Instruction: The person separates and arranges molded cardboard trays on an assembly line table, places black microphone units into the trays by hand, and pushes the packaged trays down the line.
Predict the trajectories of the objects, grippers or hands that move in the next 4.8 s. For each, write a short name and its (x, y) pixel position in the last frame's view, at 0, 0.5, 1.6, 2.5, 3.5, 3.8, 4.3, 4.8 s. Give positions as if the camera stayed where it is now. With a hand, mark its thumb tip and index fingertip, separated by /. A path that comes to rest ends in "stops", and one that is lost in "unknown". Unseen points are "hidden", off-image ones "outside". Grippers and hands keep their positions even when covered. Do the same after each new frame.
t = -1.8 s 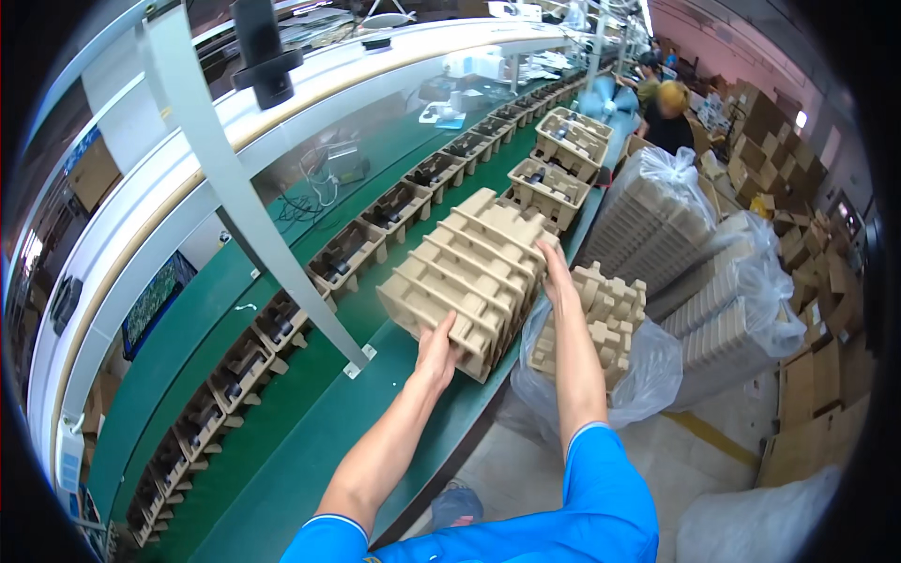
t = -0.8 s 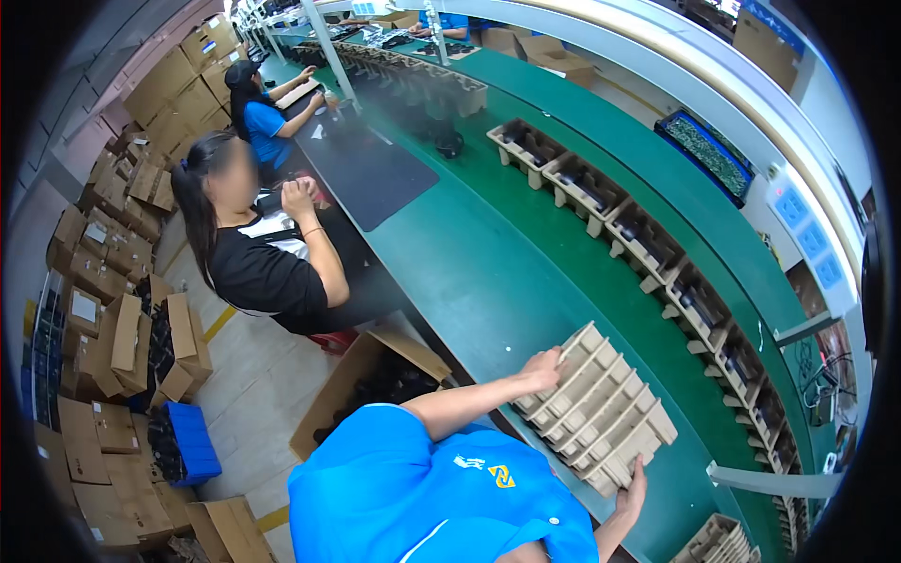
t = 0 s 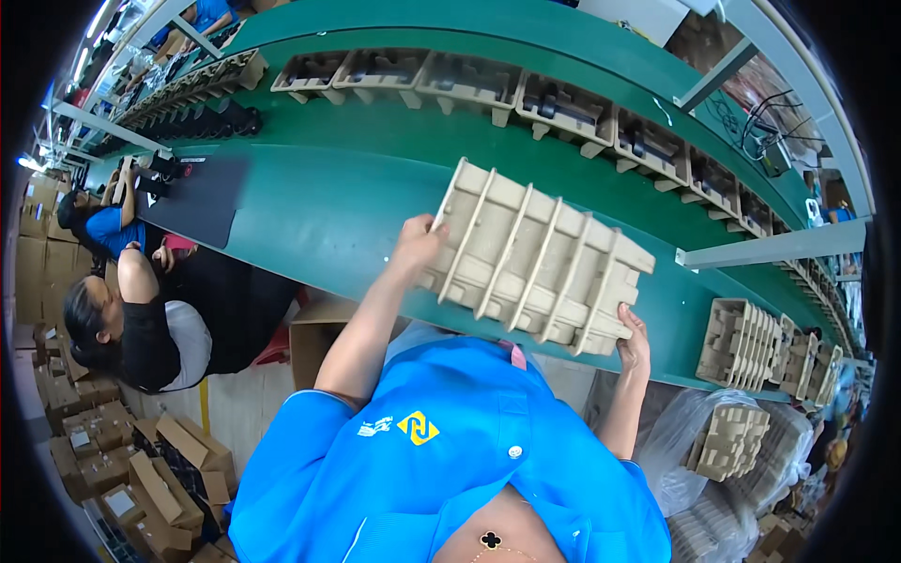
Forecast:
stack of molded cardboard trays: (535, 260) (552, 262) (615, 284) stops
molded cardboard tray: hidden (492, 224) (442, 181) (408, 169) stops
molded cardboard tray: hidden hidden (502, 217) (495, 248) (410, 263) stops
molded cardboard tray: hidden (659, 318) (680, 334) stops
black microphone with shock mount: hidden hidden (312, 197) (312, 197) (364, 163) (466, 182) (435, 187) (395, 188)
left hand: (444, 227)/(440, 230) (473, 230)/(462, 221) (418, 200)/(413, 201) (478, 312)/(468, 292) (395, 143)/(382, 101) (364, 148)/(402, 148) (366, 183)/(391, 162) (336, 183)/(339, 146)
right hand: (620, 304)/(613, 305) (679, 329)/(673, 330) (526, 209)/(540, 195) (527, 268)/(530, 261) (412, 187)/(442, 132) (464, 190)/(507, 123) (477, 195)/(504, 155) (429, 225)/(438, 189)

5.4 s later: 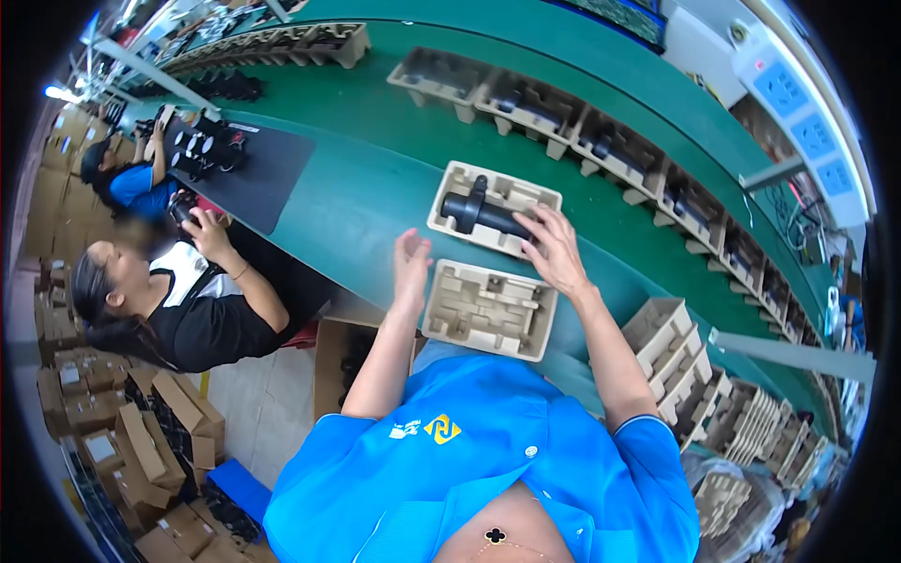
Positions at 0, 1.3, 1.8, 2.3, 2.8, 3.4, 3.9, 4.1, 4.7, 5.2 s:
stack of molded cardboard trays: (669, 359) (652, 350) (658, 400) stops
molded cardboard tray: hidden (630, 313) (666, 308) (673, 290) (710, 266) (618, 254) stops
molded cardboard tray: hidden hidden (693, 348) (703, 335) (724, 333) (635, 333) (612, 330) (609, 333) (593, 343) (599, 345)
black microphone with shock mount: (486, 213) (504, 212) stops
black microphone with shock mount: hidden hidden (329, 216) (329, 216) (329, 216) (329, 216) (329, 216) (329, 216) (402, 151) (620, 259)
left hand: (425, 241)/(413, 230) (639, 316)/(634, 307) (674, 311)/(670, 297) (668, 287)/(662, 275) (690, 269)/(682, 262) (609, 295)/(629, 271) (421, 256)/(381, 250) (336, 238)/(302, 257) (422, 155)/(394, 121) (632, 293)/(655, 261)
right hand: (529, 244)/(524, 215) (681, 370)/(682, 363) (692, 365)/(702, 349) (721, 324)/(720, 320) (742, 332)/(732, 330) (668, 352)/(658, 332) (651, 342)/(640, 324) (649, 346)/(639, 327) (612, 356)/(604, 344) (618, 396)/(617, 388)

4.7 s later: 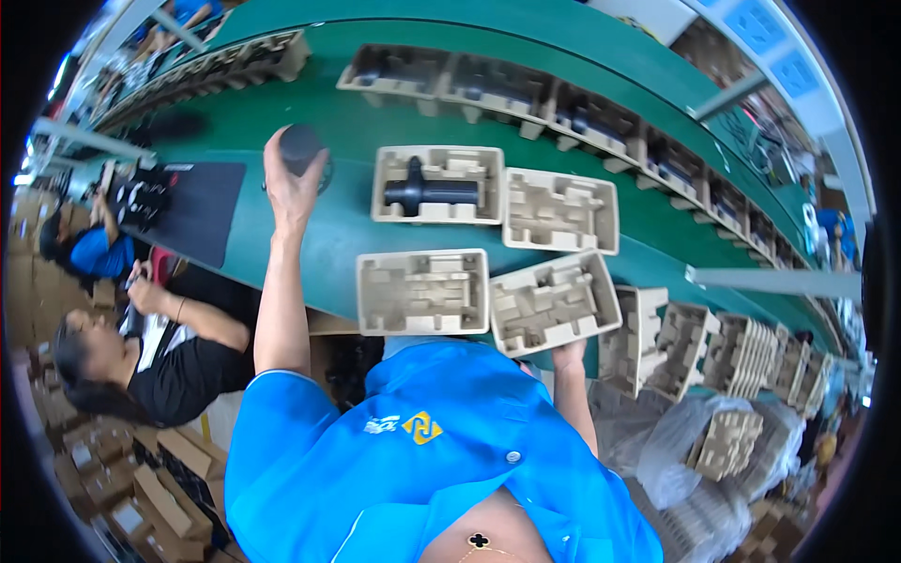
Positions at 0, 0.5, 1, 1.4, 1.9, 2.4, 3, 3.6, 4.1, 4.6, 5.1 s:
stack of molded cardboard trays: (631, 338) (631, 338) (635, 340) (636, 338) (628, 335) hidden hidden hidden hidden (648, 325) (648, 325)
molded cardboard tray: (438, 184) (438, 184) (435, 182) (417, 189) (445, 202) (469, 212) (469, 212) (469, 212) (469, 212) (488, 209) (468, 176)
molded cardboard tray: (560, 211) (560, 211) (560, 211) (557, 210) (561, 213) (560, 214) (572, 212) (576, 210) (580, 208) (603, 232) (581, 227)
black microphone with shock mount: (429, 190) (429, 190) (423, 188) (410, 194) (441, 208) (455, 215) (455, 215) (455, 215) (455, 215) (472, 211) (455, 180)
black microphone with shock mount: (301, 155) (564, 210) (551, 214) (544, 217) (552, 217) (552, 218) (569, 214) hidden hidden (593, 231) (565, 225)
cardboard tray holding a microphone: (279, 56) (279, 56) (279, 56) (279, 56) (279, 56) (279, 56) (263, 57) (242, 63) (221, 72) (233, 57) (233, 57)
left hand: (325, 153)/(290, 128) (583, 242)/(602, 204) (504, 195)/(486, 178) (495, 210)/(471, 195) (464, 176)/(455, 165) (354, 78)/(342, 68) (314, 80)/(314, 73) (298, 84)/(298, 83) (270, 94)/(267, 85) (507, 252)/(514, 223) (502, 228)/(495, 214)
right hand: (581, 312)/(570, 300) (594, 353)/(591, 345) (632, 343)/(648, 334) (635, 327)/(654, 319) (645, 303)/(670, 301) (577, 199)/(592, 175) (536, 200)/(553, 183) (527, 192)/(543, 179) (544, 218)/(565, 205) (584, 221)/(611, 217) (558, 216)/(574, 201)

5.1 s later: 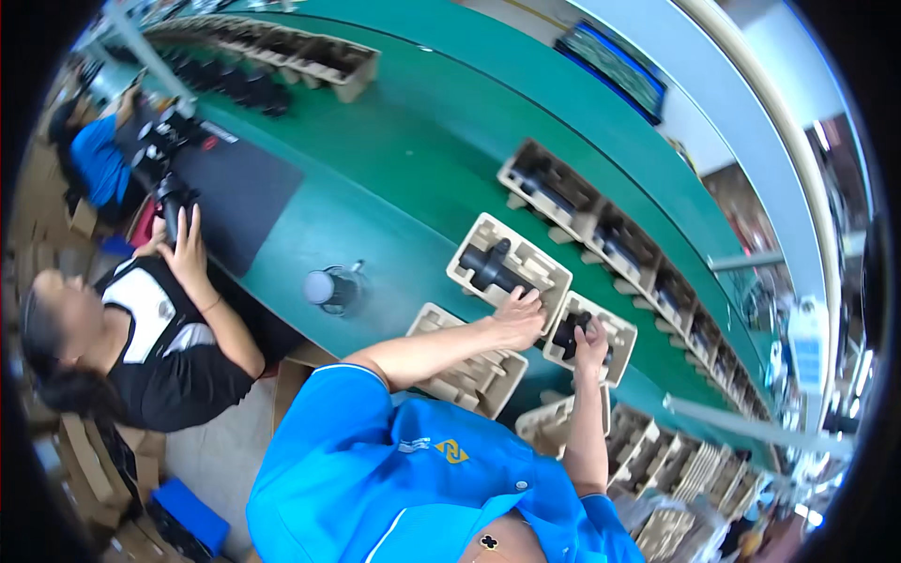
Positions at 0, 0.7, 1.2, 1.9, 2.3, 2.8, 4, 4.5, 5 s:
molded cardboard tray: (508, 270) (376, 155) (389, 90) (398, 80) (405, 87) (402, 81) (516, 213) stops
molded cardboard tray: (467, 366) (467, 366) (467, 366) (467, 366) (467, 366) (467, 366) (465, 354) (520, 403) (520, 403)
molded cardboard tray: (590, 339) (465, 222) (447, 121) (476, 96) (592, 294) stops
molded cardboard tray: (560, 425) (560, 425) (560, 425) (560, 425) (560, 425) (560, 425) (533, 370) (580, 395) (581, 395)
black microphone with shock mount: (497, 272) (372, 160) (386, 98) (400, 99) (408, 99) (400, 91) (498, 174) hidden hidden
black microphone with shock mount: (577, 335) (451, 224) (437, 123) (467, 97) (583, 292) stops
black microphone with shock mount: (332, 289) (332, 289) (332, 289) (332, 289) (332, 289) (332, 289) (332, 289) (332, 289) (326, 268)
cardboard tray holding a microphone: (552, 187) (552, 187) (552, 187) (548, 175) (542, 182) (543, 172) (645, 347) stops
left hand: (534, 334)/(531, 319) (413, 194)/(414, 180) (414, 122)/(418, 101) (436, 109)/(436, 86) (443, 119)/(443, 101) (444, 106)/(432, 85) (479, 362)/(492, 335) (470, 325)/(446, 294) (340, 260)/(312, 244)
right hand: (576, 327)/(591, 317) (538, 293)/(549, 276) (560, 262)/(572, 245) (575, 241)/(570, 222) (579, 256)/(572, 234) (579, 249)/(575, 232) (540, 391)/(540, 388) (563, 414)/(567, 407) (571, 419)/(574, 415)

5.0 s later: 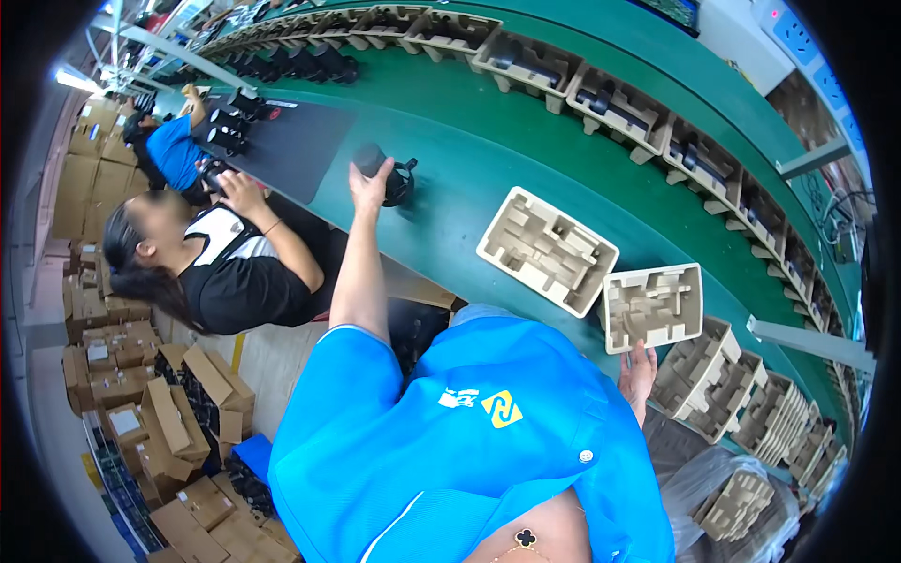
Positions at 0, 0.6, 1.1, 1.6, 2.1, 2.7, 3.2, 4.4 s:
black microphone with shock mount: (383, 173) (612, 223) (633, 249) (633, 259) (606, 239) (619, 249) (612, 241) (529, 247)
left hand: (391, 160)/(369, 154) (635, 188)/(636, 155) (562, 217)/(595, 262) (560, 199)/(581, 233) (583, 219)/(579, 181) (577, 240)/(580, 236) (583, 245)/(583, 240) (491, 243)/(505, 208)
right hand: (643, 342)/(648, 342) (604, 224)/(639, 184) (634, 271)/(674, 232) (659, 295)/(709, 262) (648, 282)/(626, 257) (578, 303)/(595, 260) (580, 300)/(601, 263) (551, 286)/(563, 245)

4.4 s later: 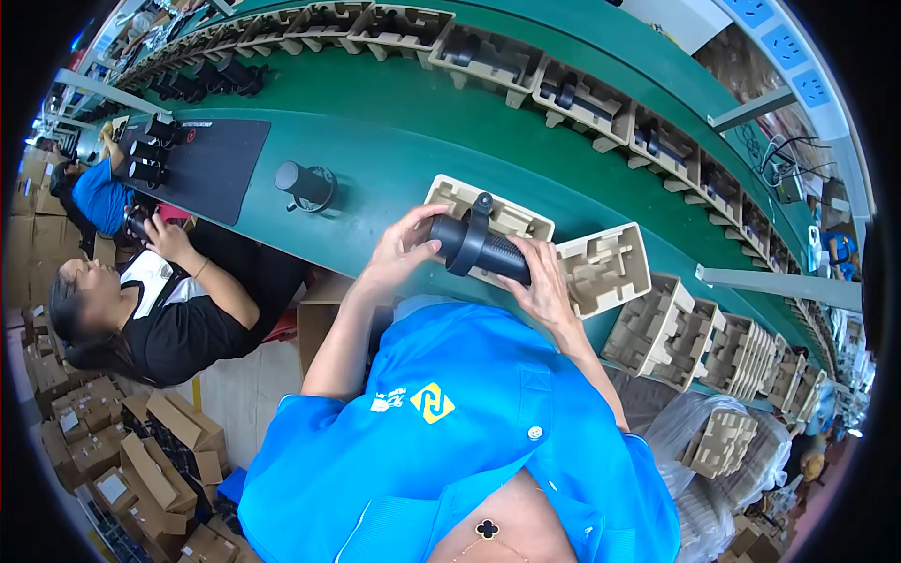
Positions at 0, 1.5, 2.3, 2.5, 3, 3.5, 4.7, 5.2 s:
molded cardboard tray: (600, 270) (570, 257) (584, 265) stops
black microphone with shock mount: (481, 245) (410, 197) stops
black microphone with shock mount: (306, 184) (329, 119) (584, 245) (585, 258) (566, 263) (534, 233) (462, 233) (464, 238)
left hand: (442, 247)/(450, 209) (366, 124)/(354, 86) (493, 178)/(529, 187) (504, 191)/(537, 200) (546, 232)/(544, 186) (483, 262)/(487, 252) (419, 268)/(431, 248) (441, 296)/(447, 273)
right hand: (507, 278)/(514, 237) (592, 259)/(624, 237) (591, 288)/(638, 254) (583, 299)/(640, 266) (574, 303)/(574, 272) (515, 288)/(531, 239) (463, 275)/(488, 235) (464, 283)/(485, 243)

